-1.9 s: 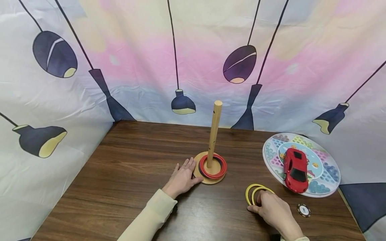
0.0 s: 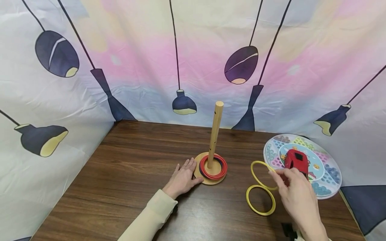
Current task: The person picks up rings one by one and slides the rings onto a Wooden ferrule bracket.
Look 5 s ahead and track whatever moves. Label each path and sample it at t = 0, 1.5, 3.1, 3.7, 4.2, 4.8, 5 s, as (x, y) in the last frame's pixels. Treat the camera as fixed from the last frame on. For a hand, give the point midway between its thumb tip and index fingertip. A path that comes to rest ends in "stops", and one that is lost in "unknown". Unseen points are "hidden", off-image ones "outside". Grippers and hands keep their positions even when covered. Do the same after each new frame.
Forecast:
yellow plastic ring: (264, 175) (221, 115) (214, 166) stops
right hand: (267, 174) (231, 118) (219, 161) (228, 166) (244, 206) stops

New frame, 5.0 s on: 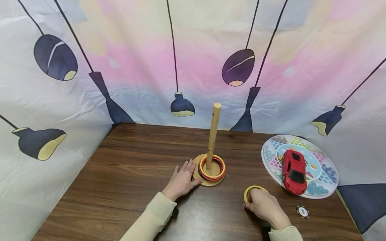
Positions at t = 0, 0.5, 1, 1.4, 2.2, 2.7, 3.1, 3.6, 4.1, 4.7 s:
yellow plastic ring: (258, 200) (258, 200) (257, 195) (257, 187) (240, 153) (224, 136) (217, 116) (213, 124) (212, 159) (212, 165)
right hand: (244, 208) (242, 207) (245, 199) (254, 186) (251, 152) (235, 132) (229, 118) (221, 125) (218, 155) (218, 161)

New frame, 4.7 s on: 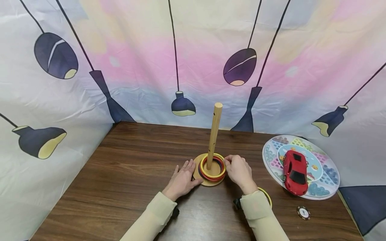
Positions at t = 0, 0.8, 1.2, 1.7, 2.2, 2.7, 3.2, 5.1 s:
yellow plastic ring: (258, 201) (258, 201) (258, 201) (258, 201) (257, 201) (257, 200) (256, 196) (241, 149)
right hand: (219, 161) (218, 162) (225, 163) (239, 194) (241, 205) (240, 203) (241, 203) (255, 150)

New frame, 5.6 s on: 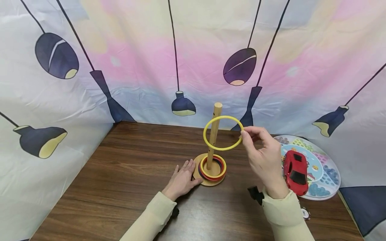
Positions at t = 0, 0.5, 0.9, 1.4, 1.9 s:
yellow plastic ring: (224, 133) (218, 118) (216, 122) (212, 153) (213, 164)
right hand: (238, 133) (232, 121) (227, 124) (221, 150) (221, 160)

